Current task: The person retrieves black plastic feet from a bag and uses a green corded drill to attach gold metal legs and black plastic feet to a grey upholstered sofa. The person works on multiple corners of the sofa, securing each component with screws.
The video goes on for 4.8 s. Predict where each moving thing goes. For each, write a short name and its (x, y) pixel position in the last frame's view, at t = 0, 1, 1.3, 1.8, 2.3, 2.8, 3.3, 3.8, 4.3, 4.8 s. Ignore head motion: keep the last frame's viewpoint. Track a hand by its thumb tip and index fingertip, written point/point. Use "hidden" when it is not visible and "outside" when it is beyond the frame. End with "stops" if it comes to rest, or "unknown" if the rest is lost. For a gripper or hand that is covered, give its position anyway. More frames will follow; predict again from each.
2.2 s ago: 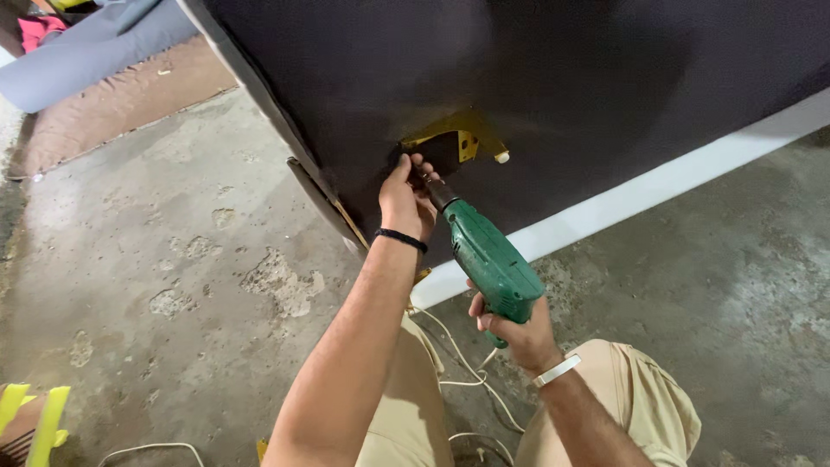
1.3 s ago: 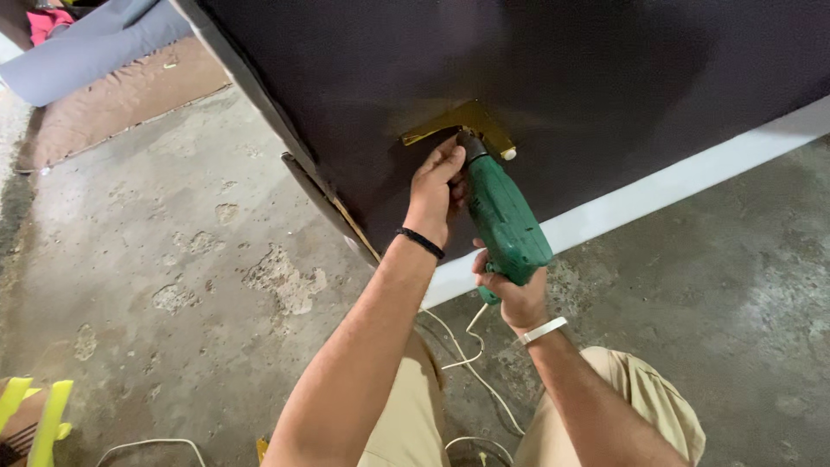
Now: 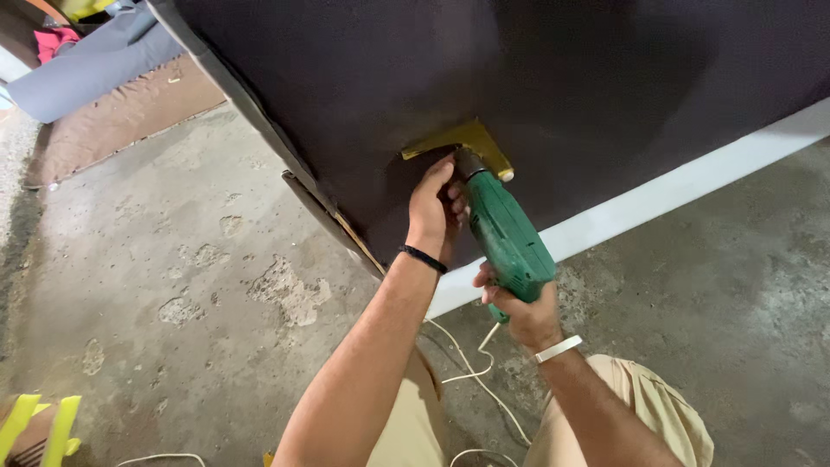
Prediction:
green corded drill: (506, 236) (522, 255) (534, 268) (557, 248) (550, 250) (530, 262) (472, 320) (467, 361) (450, 374) (476, 353)
gold metal sofa leg: (469, 136) (466, 141) (454, 150) (459, 186) (476, 243) (412, 296) (526, 345) stops
left hand: (444, 166)/(459, 154) (443, 145)/(449, 153) (444, 145)/(453, 147) (457, 129)/(461, 145) (461, 151)/(460, 167) (403, 246)/(403, 254) (313, 404)/(315, 400) (309, 443)/(298, 429) (450, 353)/(432, 355) (487, 370)/(456, 346)
right hand: (496, 292)/(488, 267) (505, 309)/(504, 293) (516, 322)/(517, 295) (532, 304)/(534, 266) (528, 305)/(531, 269) (527, 321)/(520, 285) (498, 363)/(501, 338) (489, 382)/(496, 366) (471, 401)/(477, 384) (480, 401)/(497, 377)

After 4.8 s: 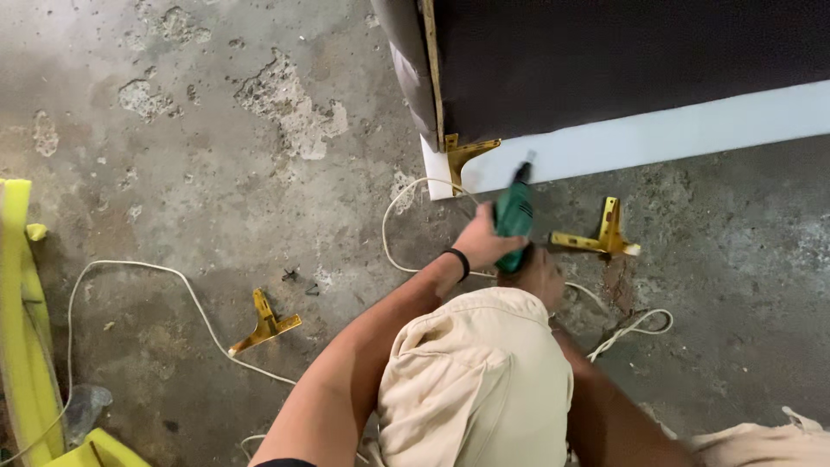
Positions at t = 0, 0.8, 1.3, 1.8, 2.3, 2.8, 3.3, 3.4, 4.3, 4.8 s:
green corded drill: (514, 221) (492, 235) (491, 235) (490, 237) (490, 237) (491, 241) (494, 244) (500, 248) (515, 238) (520, 232)
left hand: (526, 245)/(490, 206) (507, 239)/(475, 230) (505, 245)/(478, 229) (506, 246)/(477, 227) (505, 249)/(479, 227) (503, 250)/(477, 225) (505, 255)/(478, 228) (512, 261)/(482, 231) (363, 202)/(325, 199) (522, 239)/(504, 248)
right hand: (502, 270)/(528, 251) (523, 259)/(524, 247) (521, 262)/(523, 248) (521, 266)/(525, 251) (515, 270)/(523, 251) (517, 266)/(522, 250) (524, 272)/(528, 258) (526, 278)/(532, 262) (552, 267)/(551, 252) (551, 266)/(553, 248)

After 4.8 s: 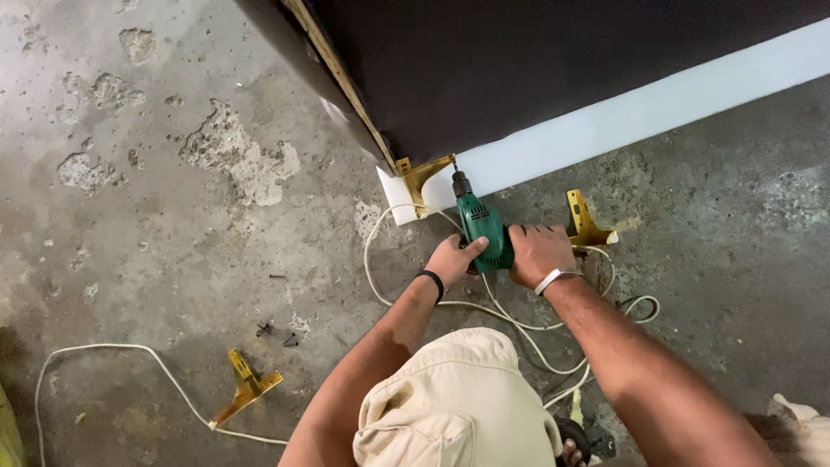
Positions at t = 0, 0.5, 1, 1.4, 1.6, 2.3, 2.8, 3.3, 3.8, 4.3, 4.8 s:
green corded drill: (482, 232) (481, 234) (479, 237) (479, 236) (478, 238) (481, 240) (469, 276) (446, 266) (441, 244) (442, 248) (446, 250)
left hand: (485, 239)/(473, 250) (484, 241)/(473, 248) (483, 245)/(473, 252) (482, 244)/(471, 249) (481, 245)/(472, 252) (484, 247)/(471, 254) (419, 192)/(429, 194) (406, 208)/(410, 222) (441, 223)/(423, 228) (443, 229)/(426, 234) (450, 234)/(415, 241)
right hand: (518, 259)/(517, 240) (518, 257)/(516, 241) (517, 260)/(515, 245) (517, 262)/(514, 245) (515, 262)/(513, 246) (517, 262)/(515, 247) (502, 295)/(491, 265) (478, 286)/(470, 262) (476, 268)/(468, 244) (473, 278)/(470, 251) (471, 280)/(473, 250)

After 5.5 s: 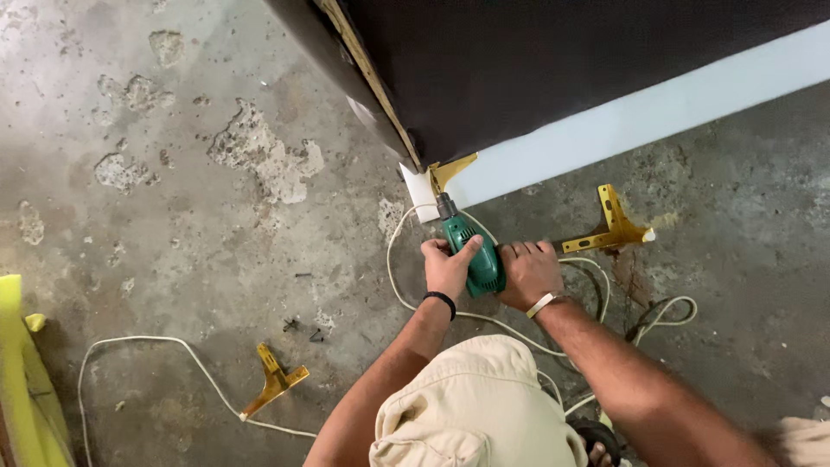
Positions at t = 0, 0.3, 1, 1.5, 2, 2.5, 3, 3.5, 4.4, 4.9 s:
green corded drill: (473, 254) (475, 257) (502, 251) (502, 246) (531, 244) outside outside outside hidden hidden
gold metal sofa leg: (617, 231) (617, 231) (617, 231) (617, 231) (617, 231) (681, 197) (455, 256) (501, 371) hidden hidden
gold metal sofa leg: (444, 173) (444, 173) (451, 159) (355, 220) (583, 402) stops
left hand: (477, 238)/(446, 244) (468, 235)/(443, 241) (434, 185)/(421, 186) (341, 241)/(328, 242) (438, 240)/(439, 227) (655, 228)/(663, 215) (434, 267)/(440, 265) (602, 312)/(606, 298) unknown
right hand: (498, 279)/(503, 256) (507, 280)/(504, 258) (528, 287)/(532, 251) (526, 292)/(532, 251) (543, 289)/(564, 250) outside outside outside unknown

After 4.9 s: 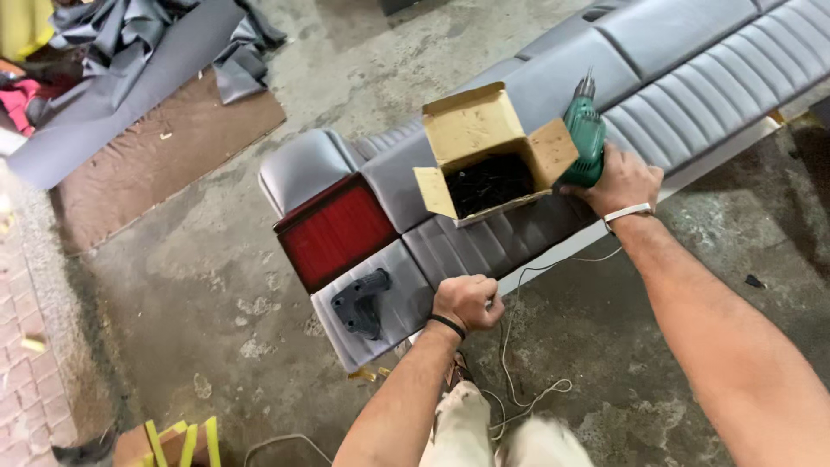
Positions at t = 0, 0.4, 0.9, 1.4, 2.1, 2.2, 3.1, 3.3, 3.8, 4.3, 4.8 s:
green corded drill: (584, 140) (575, 132) (569, 151) stops
black plastic foot: (359, 302) (359, 302) (359, 302) (359, 302) (359, 302) (359, 302) (342, 284) stops
left hand: (495, 295)/(487, 296) (474, 208)/(468, 200) (447, 187)/(445, 191) (326, 272)/(316, 267) (322, 303)/(317, 300) (323, 307)/(318, 301) (345, 308)/(343, 302) (347, 313)/(347, 306) (349, 315)/(348, 308) (347, 317)/(339, 305) (350, 319)/(342, 306)
right hand: (564, 194)/(604, 150) (578, 164)/(580, 153) (474, 187)/(466, 187) (463, 165)/(475, 158) (362, 263)/(363, 258) (355, 266)/(351, 256) (347, 264)/(351, 253) (346, 269)/(351, 262) (341, 268)/(335, 260) (345, 266)/(349, 263) (346, 269)/(350, 265)

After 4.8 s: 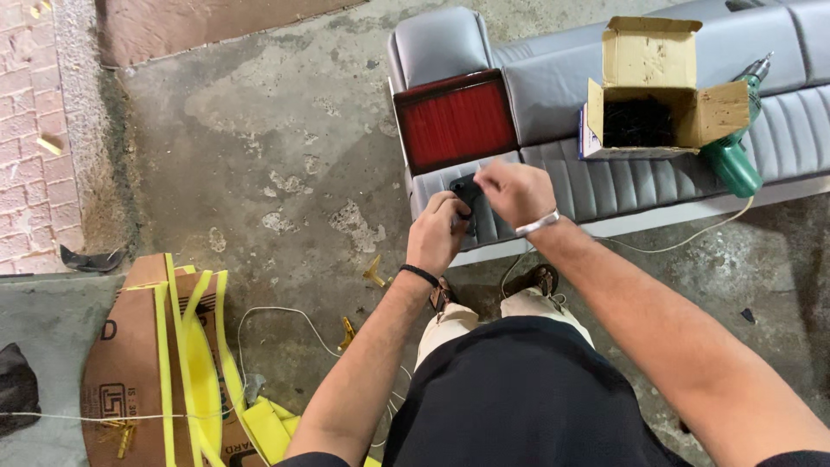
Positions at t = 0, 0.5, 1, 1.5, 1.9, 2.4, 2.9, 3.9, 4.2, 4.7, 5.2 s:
green corded drill: (735, 132) (735, 132) (735, 132) (735, 132) (735, 132) (735, 132) (735, 132) (735, 132) (735, 132) (729, 115) (647, 305)
black plastic foot: (466, 195) (464, 194) (467, 199) (503, 213) (534, 263) (501, 276) (485, 266) (485, 267) (485, 265) (475, 258) (493, 242)
left hand: (462, 228)/(463, 213) (479, 223)/(447, 173) (480, 227)/(453, 175) (505, 240)/(494, 194) (477, 283)/(453, 254) (418, 247)/(434, 243) (446, 251)/(474, 246) (483, 285)/(496, 224) (487, 284)/(491, 221) (472, 284)/(480, 219) (489, 270)/(497, 203)
right hand: (480, 178)/(484, 175) (473, 177)/(480, 178) (481, 196)/(475, 172) (510, 220)/(528, 183) (528, 294)/(556, 245) (483, 306)/(521, 272) (462, 290)/(504, 268) (470, 295)/(504, 258) (652, 221)/(673, 217) (692, 147)/(730, 137) (597, 340)/(618, 325)

